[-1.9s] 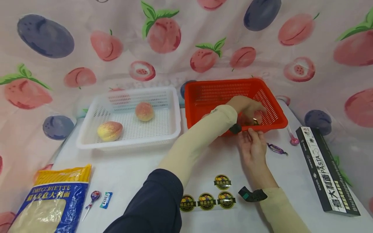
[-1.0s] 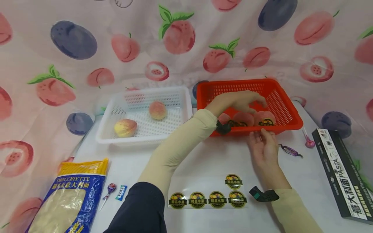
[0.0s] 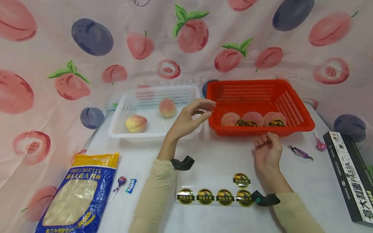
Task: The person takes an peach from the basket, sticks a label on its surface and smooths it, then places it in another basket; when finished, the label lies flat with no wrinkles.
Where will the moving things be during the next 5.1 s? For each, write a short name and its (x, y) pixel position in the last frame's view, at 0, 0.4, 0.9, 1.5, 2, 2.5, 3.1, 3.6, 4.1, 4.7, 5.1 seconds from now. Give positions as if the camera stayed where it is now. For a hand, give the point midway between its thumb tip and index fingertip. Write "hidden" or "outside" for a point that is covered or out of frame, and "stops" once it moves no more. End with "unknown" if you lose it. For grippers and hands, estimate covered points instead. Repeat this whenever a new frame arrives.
left hand: (213, 111) (175, 116) (148, 142) (146, 135) (142, 135) (142, 138) stops
right hand: (269, 136) (269, 136) (259, 126) (221, 113) (198, 113) (182, 114) (170, 110) (165, 113) (165, 115) (167, 116) (168, 116)

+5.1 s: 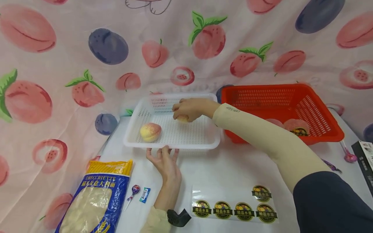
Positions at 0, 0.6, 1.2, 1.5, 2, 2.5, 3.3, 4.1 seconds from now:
pink and yellow peach: (184, 115) (202, 120) (222, 136) (231, 153) (229, 163) stops
round black and gold label: (261, 194) (261, 194) (261, 194) (261, 194) (261, 194) (261, 194) (252, 194) (249, 191)
clear sheet of labels: (233, 202) (233, 202) (233, 202) (233, 202) (233, 202) (233, 202) (224, 201) (222, 200)
left hand: (159, 145) (161, 145) (163, 144) (169, 144) (185, 149) (216, 161) (234, 191) (239, 187)
right hand: (183, 121) (199, 126) (218, 140) (227, 159) (226, 168) (226, 163) (253, 190) (249, 191)

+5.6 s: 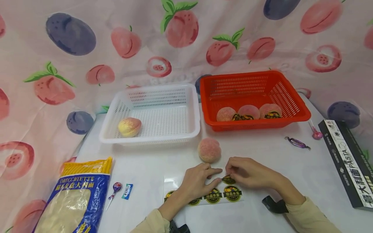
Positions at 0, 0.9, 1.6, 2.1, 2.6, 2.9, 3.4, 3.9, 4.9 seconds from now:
pink and yellow peach: (209, 150) (209, 150) (209, 150) (209, 150) (209, 149) (210, 149) (209, 150) (213, 149) (247, 141)
round black and gold label: (229, 179) (219, 166) (210, 160) (211, 158) (210, 157) (209, 157) (208, 158) (216, 156) (252, 147)
left hand: (222, 175) (213, 168) (204, 161) (205, 159) (204, 158) (208, 150) (207, 151) (203, 151) (218, 135)
right hand: (230, 174) (228, 171) (220, 165) (220, 163) (221, 162) (216, 149) (210, 146) (210, 148) (247, 139)

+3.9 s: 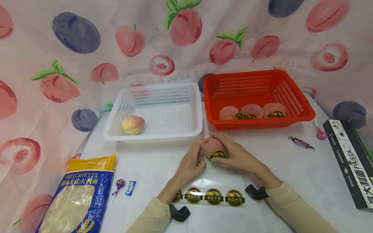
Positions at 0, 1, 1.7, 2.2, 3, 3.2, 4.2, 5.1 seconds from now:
pink and yellow peach: (215, 148) (250, 140) (264, 123) (249, 136) (215, 154) (215, 153) (217, 159) (218, 158)
round black and gold label: (218, 155) (255, 147) (268, 129) (253, 143) (217, 162) (217, 161) (215, 164) (220, 164)
left hand: (205, 150) (221, 134) (229, 126) (236, 130) (216, 152) (216, 152) (220, 162) (220, 160)
right hand: (212, 147) (249, 138) (265, 122) (250, 135) (216, 154) (218, 153) (277, 121) (275, 118)

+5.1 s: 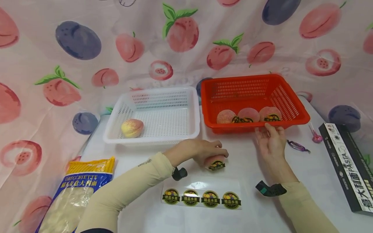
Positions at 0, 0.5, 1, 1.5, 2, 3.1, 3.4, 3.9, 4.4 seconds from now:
pink and yellow peach: (215, 161) (221, 148) (218, 112) (220, 98) (220, 93) (223, 98) (223, 99) (225, 102) (225, 103)
round black and gold label: (217, 166) (224, 154) (222, 115) (225, 99) (227, 93) (230, 98) (229, 99) (230, 104) (230, 106)
left hand: (216, 162) (224, 151) (221, 116) (224, 101) (224, 95) (227, 98) (226, 100) (228, 107) (230, 107)

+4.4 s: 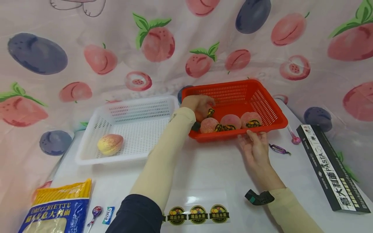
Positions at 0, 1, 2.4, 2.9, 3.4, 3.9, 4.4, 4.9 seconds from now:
left hand: (211, 114) (200, 110) (139, 139) (118, 159) (120, 155) stops
right hand: (253, 126) (251, 127) (249, 136) (233, 144) (217, 145) (171, 136) (136, 141) (123, 141)

